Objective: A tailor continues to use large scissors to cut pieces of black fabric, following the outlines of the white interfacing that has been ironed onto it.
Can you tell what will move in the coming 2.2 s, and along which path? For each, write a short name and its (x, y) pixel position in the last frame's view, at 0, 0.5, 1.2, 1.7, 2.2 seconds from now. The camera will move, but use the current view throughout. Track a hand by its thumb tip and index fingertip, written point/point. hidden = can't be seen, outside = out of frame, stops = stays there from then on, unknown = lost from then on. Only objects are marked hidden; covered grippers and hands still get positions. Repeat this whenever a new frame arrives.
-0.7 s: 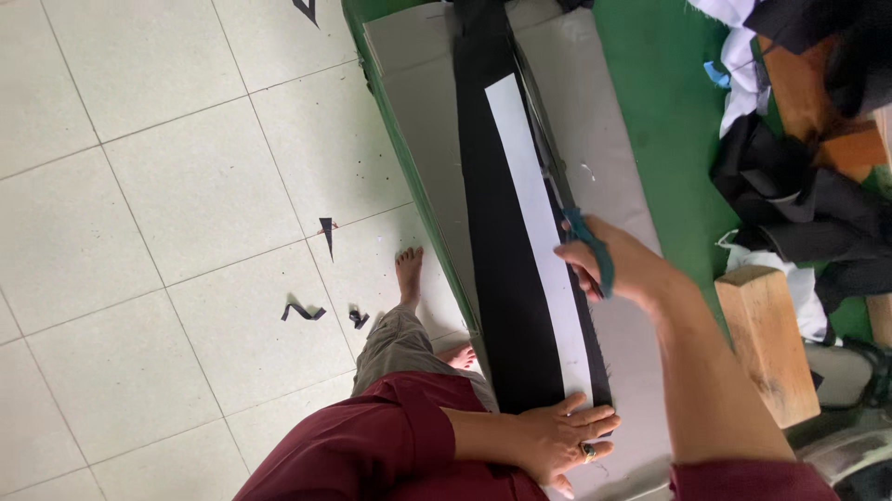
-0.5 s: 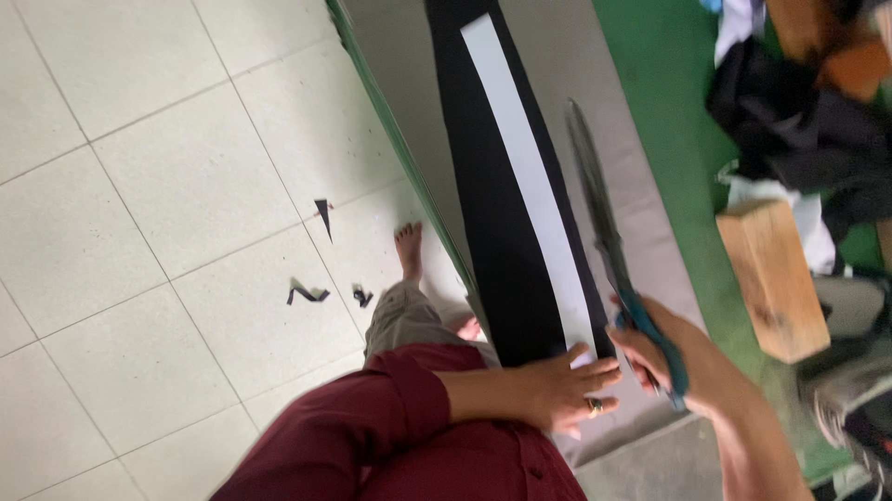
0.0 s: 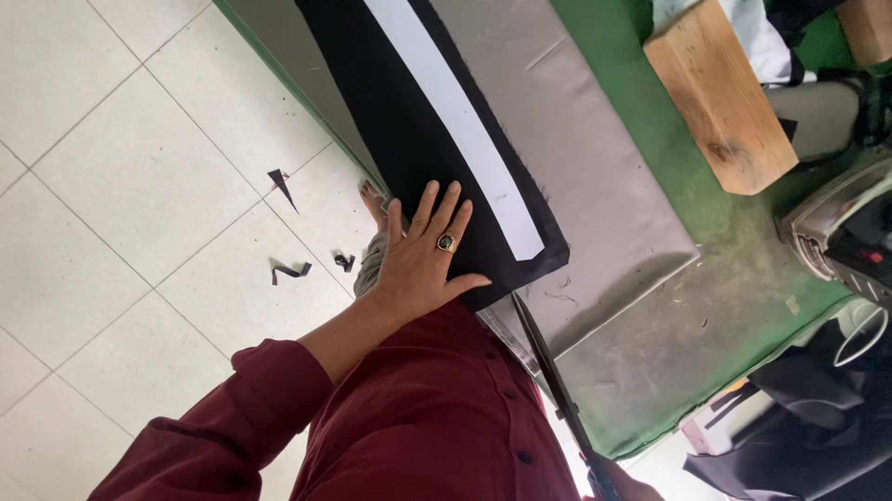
large scissors with teal handles: (567, 411) (549, 362) (541, 313) (520, 271) (497, 220)
left hand: (489, 285)/(469, 208) (491, 298)/(466, 210) (490, 298)/(455, 203) (477, 271)/(441, 190) (441, 206)/(380, 106)
right hand: outside/(586, 457) (559, 436)/(569, 421) (569, 350)/(561, 405) (530, 351)/(529, 326) (513, 303)/(504, 287)

